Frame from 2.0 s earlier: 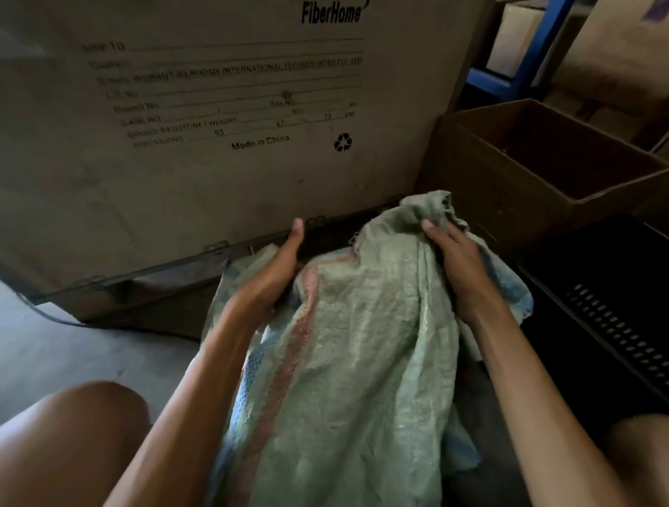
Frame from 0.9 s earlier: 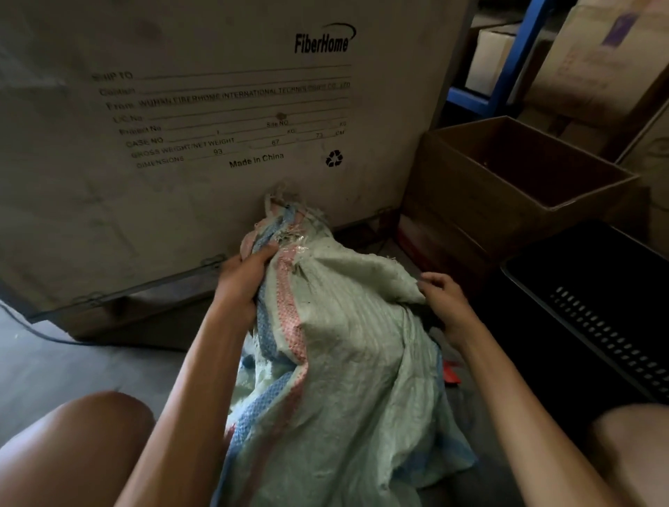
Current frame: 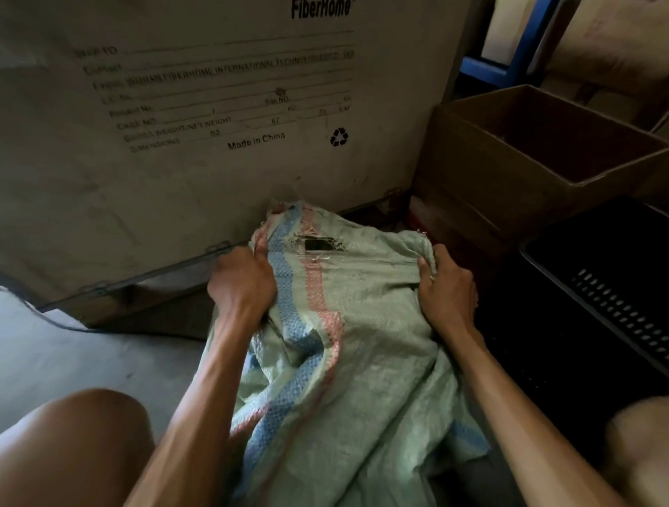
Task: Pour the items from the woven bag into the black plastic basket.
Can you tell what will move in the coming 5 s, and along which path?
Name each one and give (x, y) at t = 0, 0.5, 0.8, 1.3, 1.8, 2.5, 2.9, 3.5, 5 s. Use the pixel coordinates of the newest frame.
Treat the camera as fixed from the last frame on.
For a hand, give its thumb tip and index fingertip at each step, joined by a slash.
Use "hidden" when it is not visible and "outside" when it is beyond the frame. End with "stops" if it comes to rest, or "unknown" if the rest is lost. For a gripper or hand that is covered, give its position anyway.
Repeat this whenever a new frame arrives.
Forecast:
green striped woven bag: (345, 350) (348, 360) (350, 354) (343, 318) outside (514, 59) (388, 68) (514, 221) hidden
left hand: (262, 235)/(250, 262) (349, 262)/(331, 258) (318, 246)/(337, 254) (312, 183)/(305, 213) unknown
right hand: (424, 257)/(427, 260) (414, 233)/(384, 237) (385, 279)/(388, 251) (386, 210)/(353, 227) unknown

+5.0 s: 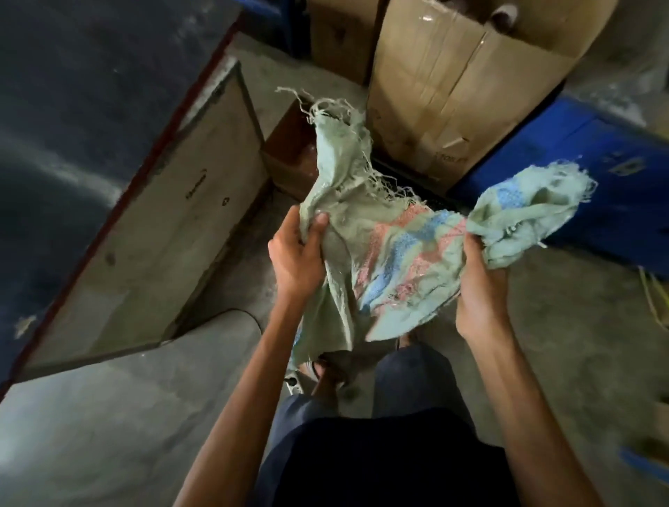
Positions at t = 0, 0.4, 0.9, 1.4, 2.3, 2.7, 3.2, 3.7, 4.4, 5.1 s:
green striped woven bag: (397, 256) (418, 233) (385, 251) (376, 269) (357, 291) (357, 291) (348, 314) (368, 272) stops
left hand: (321, 211)/(310, 234) (403, 191)/(402, 198) (391, 211)/(373, 201) (384, 240)/(375, 237) (291, 350)/(282, 337) (288, 369)/(271, 354) (293, 354)/(290, 355) (360, 320)/(333, 290) (347, 282)/(340, 281) (332, 282)/(330, 280)
right hand: (463, 228)/(473, 218) (465, 230)/(466, 209) (426, 214)/(446, 226) (400, 252)/(401, 250) (371, 365)/(378, 359) (358, 368)/(361, 368) (366, 358)/(364, 352) (380, 300)/(381, 298) (373, 304)/(399, 304) (385, 303)/(388, 304)

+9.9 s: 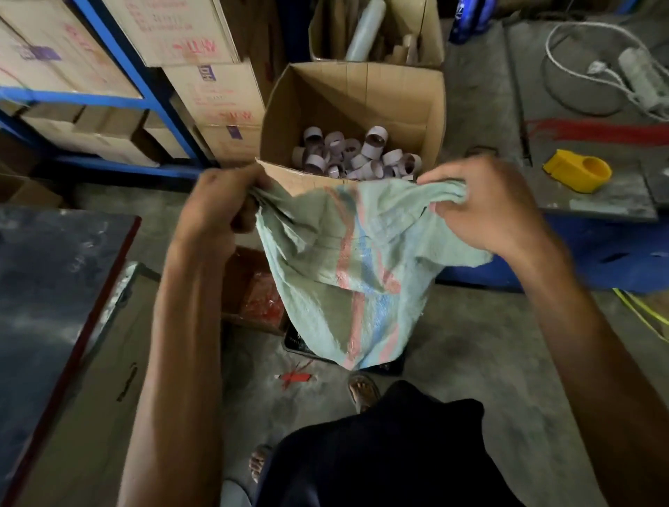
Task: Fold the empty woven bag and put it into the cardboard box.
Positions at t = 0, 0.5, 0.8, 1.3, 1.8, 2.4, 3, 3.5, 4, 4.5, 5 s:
green striped woven bag: (350, 261) (334, 212) (325, 208) (333, 166) (344, 120) (364, 190) (390, 168) (310, 169) (328, 175) (371, 211) (378, 239)
left hand: (269, 182)/(262, 189) (200, 39)/(197, 49) (218, 42)/(222, 72) outside outside (360, 4)/outside (296, 152)/(241, 28) (334, 192)/(329, 182) (303, 107)/(304, 111) (303, 210)/(278, 97) (360, 216)/(349, 189)
right hand: (434, 200)/(416, 177) (423, 45)/(413, 36) (432, 4)/(435, 17) outside outside (426, 177)/(428, 122) (390, 107)/(397, 111) (337, 157)/(354, 83) (363, 208)/(370, 176) (385, 185)/(376, 150) (351, 159)/(344, 124)

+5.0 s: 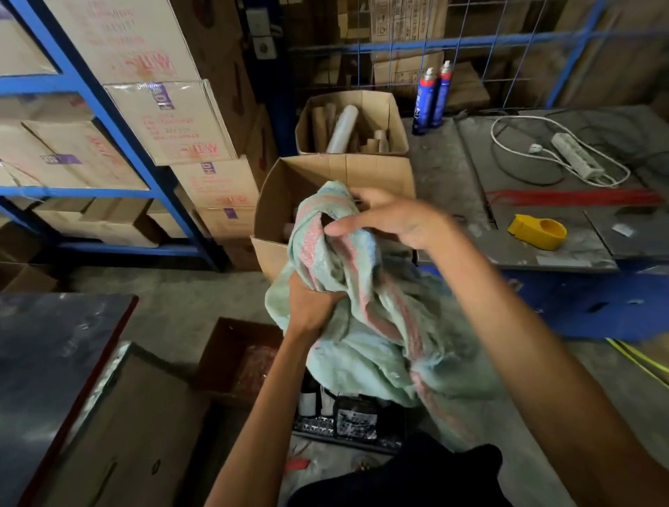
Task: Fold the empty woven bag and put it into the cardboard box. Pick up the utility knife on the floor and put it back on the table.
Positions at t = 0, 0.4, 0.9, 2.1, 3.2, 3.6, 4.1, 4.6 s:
green striped woven bag: (361, 303) (330, 269) (322, 263) (229, 303) (205, 370) (223, 338) (243, 352) (249, 360)
left hand: (344, 283)/(333, 261) (269, 225)/(271, 223) (275, 203)/(271, 217) (228, 308)/(231, 313) (197, 362)/(189, 380) (214, 341)/(205, 343) (238, 359)/(225, 356) (229, 385)/(223, 378)
right hand: (331, 238)/(324, 211) (393, 310)/(395, 241) (352, 285)/(380, 242) (233, 321)/(236, 266) (191, 364)/(222, 345) (214, 336)/(233, 320) (237, 357)/(254, 342) (240, 379)/(251, 363)

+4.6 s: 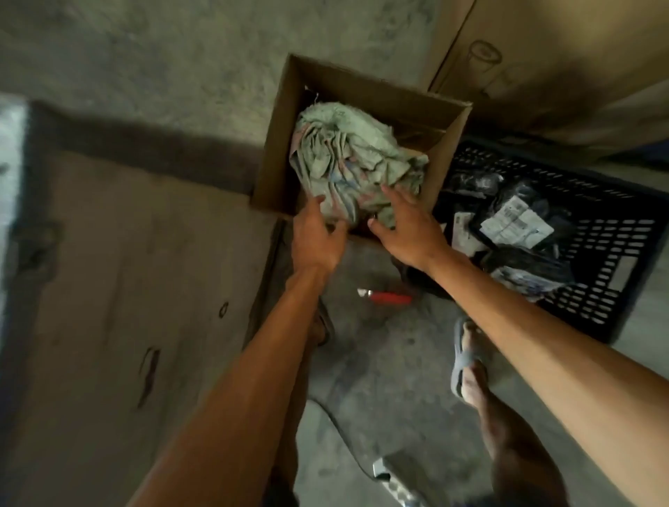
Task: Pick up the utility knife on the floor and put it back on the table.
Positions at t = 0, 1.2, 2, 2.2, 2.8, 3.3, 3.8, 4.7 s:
red utility knife: (388, 298) (383, 296) (379, 294) (390, 308) (424, 474) outside outside outside
left hand: (341, 223)/(324, 204) (373, 364)/(347, 358) (365, 346)/(340, 339) (361, 363)/(343, 356) outside unknown
right hand: (369, 218)/(385, 181) (402, 325)/(397, 306) (386, 307)/(387, 301) (399, 319)/(407, 320) outside unknown

